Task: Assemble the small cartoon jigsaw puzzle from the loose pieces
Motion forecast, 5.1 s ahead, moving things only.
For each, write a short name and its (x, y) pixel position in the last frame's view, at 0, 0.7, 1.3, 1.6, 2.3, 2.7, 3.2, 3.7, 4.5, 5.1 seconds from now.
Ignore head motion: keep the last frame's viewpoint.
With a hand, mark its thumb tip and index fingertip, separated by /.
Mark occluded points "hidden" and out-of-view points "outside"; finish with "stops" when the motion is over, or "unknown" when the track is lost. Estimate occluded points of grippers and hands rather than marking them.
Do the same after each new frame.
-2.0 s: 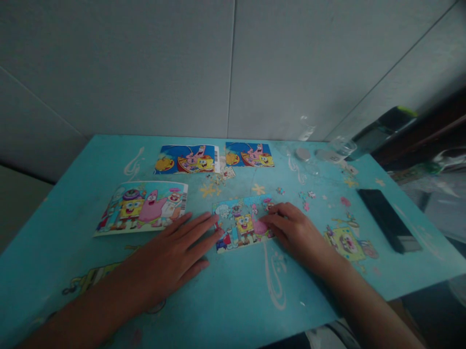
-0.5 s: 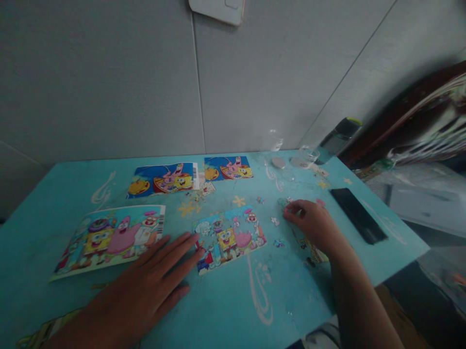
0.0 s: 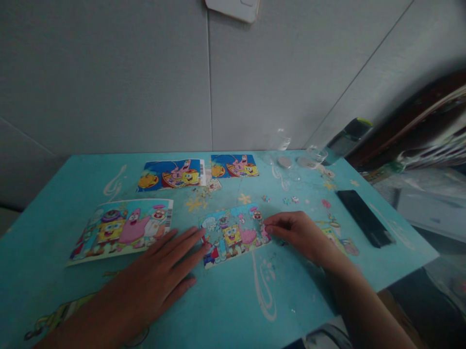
pink puzzle piece: (267, 228) (265, 228) (264, 228) (307, 194) (289, 218) stops
left hand: (196, 272)/(213, 249) (195, 272)/(212, 249) (194, 272)/(212, 250) (194, 272)/(212, 251) (193, 274)/(210, 251) (193, 276)/(210, 250) (193, 272)/(211, 249) (195, 272)/(212, 249) (195, 274)/(213, 250) (187, 267)/(206, 249)
right hand: (268, 229)/(264, 231) (267, 228)/(263, 230) (268, 229)/(263, 229) (311, 193)/(310, 190) (298, 205)/(295, 205) (301, 201)/(297, 201) (281, 223)/(281, 220) (282, 224)/(279, 224) (277, 223)/(269, 223) outside/(142, 344)

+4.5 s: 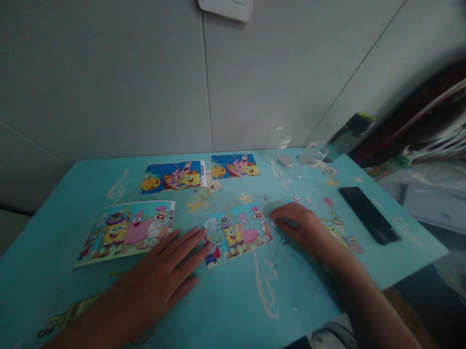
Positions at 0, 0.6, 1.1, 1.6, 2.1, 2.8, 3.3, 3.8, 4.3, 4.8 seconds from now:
teal puzzle piece: hidden hidden hidden hidden hidden (219, 223) (218, 224) (221, 224) (246, 208) (250, 216)
left hand: (198, 274)/(214, 250) (190, 266)/(208, 249) (197, 270)/(207, 247) (200, 275)/(211, 249) (204, 275)/(214, 248) (206, 283)/(214, 248) (206, 284)/(213, 249) (205, 283)/(214, 247) stops
right hand: (278, 222)/(270, 222) (152, 348)/(147, 342) (92, 285)/(55, 274) (320, 233)/(319, 216) unknown

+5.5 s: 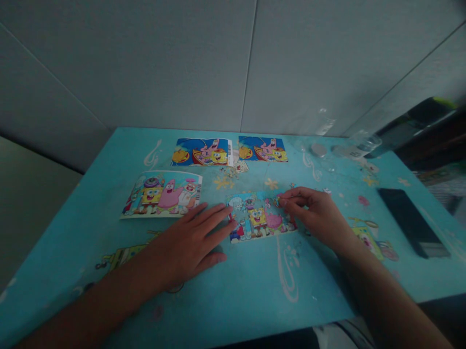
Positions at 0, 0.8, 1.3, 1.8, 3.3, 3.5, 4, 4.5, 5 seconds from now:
teal puzzle piece: (277, 201) (272, 203) (269, 205) (268, 207) (242, 212) stops
right hand: (281, 202)/(280, 203) (276, 205)/(271, 206) (277, 207)/(267, 204) (276, 208)/(265, 203) (252, 214)/(243, 212) (251, 214)/(243, 212) (254, 221)/(244, 214) (253, 226)/(246, 216) (255, 227)/(244, 214)

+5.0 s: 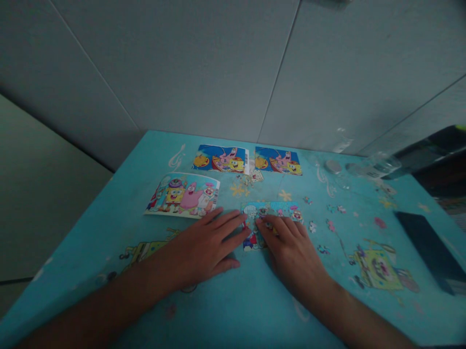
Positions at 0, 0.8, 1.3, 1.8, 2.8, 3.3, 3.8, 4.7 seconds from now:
right hand: (267, 237)/(257, 222) (276, 236)/(257, 223) (286, 236)/(261, 228) (291, 238)/(266, 227) (279, 238)/(265, 231) (278, 235)/(265, 226) (277, 227)/(266, 221) (278, 236)/(266, 230)

